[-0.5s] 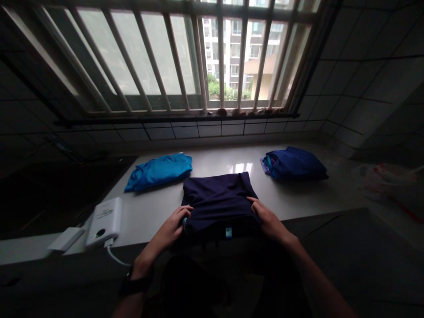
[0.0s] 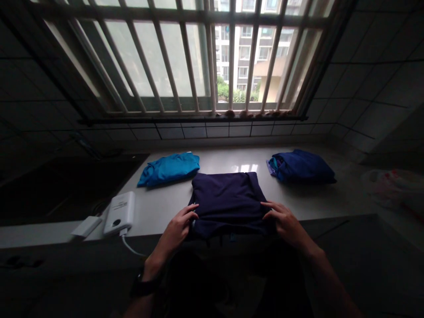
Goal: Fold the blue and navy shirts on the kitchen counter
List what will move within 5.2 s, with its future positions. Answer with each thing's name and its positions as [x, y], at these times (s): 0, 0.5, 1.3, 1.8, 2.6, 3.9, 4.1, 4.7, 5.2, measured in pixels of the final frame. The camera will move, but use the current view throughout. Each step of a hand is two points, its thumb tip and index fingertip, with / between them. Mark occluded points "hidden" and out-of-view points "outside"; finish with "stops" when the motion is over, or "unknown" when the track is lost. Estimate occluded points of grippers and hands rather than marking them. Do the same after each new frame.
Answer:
dark navy shirt: [229, 205] [229, 206] [228, 200] [231, 204] [240, 205] [232, 194] [231, 199] [229, 198] [167, 162]
left hand: [188, 221]/[198, 223] [191, 233]/[207, 218] [231, 246]/[234, 218] [196, 233]/[209, 217] [210, 220]/[221, 218] [217, 203]/[219, 192] [217, 197]/[214, 186] [227, 189]/[224, 189] [163, 154]/[156, 145]
right hand: [276, 222]/[262, 221] [273, 230]/[253, 213] [274, 189]/[261, 180] [233, 242]/[223, 226] [254, 246]/[249, 215] [244, 203]/[240, 194] [244, 204]/[240, 199] [253, 201]/[251, 195] [256, 200]/[255, 195]

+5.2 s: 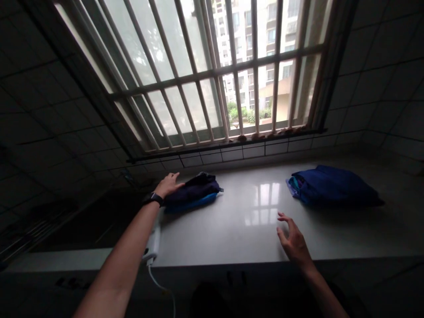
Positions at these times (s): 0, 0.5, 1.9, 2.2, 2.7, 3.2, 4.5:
royal blue shirt: [335, 186] [335, 186] [335, 186] [335, 186] [335, 186] [335, 186] [321, 181]
left hand: [185, 181]/[179, 174] [190, 194]/[190, 189] [191, 193]/[191, 188] [191, 194]/[192, 188] [191, 194]/[192, 188] [191, 194]/[191, 189] [234, 197]/[239, 193]
right hand: [279, 228]/[277, 221] [274, 234]/[269, 224] [273, 233]/[267, 225] [272, 232]/[267, 226] [272, 233]/[266, 225] [272, 231]/[267, 224] [309, 164]/[311, 162]

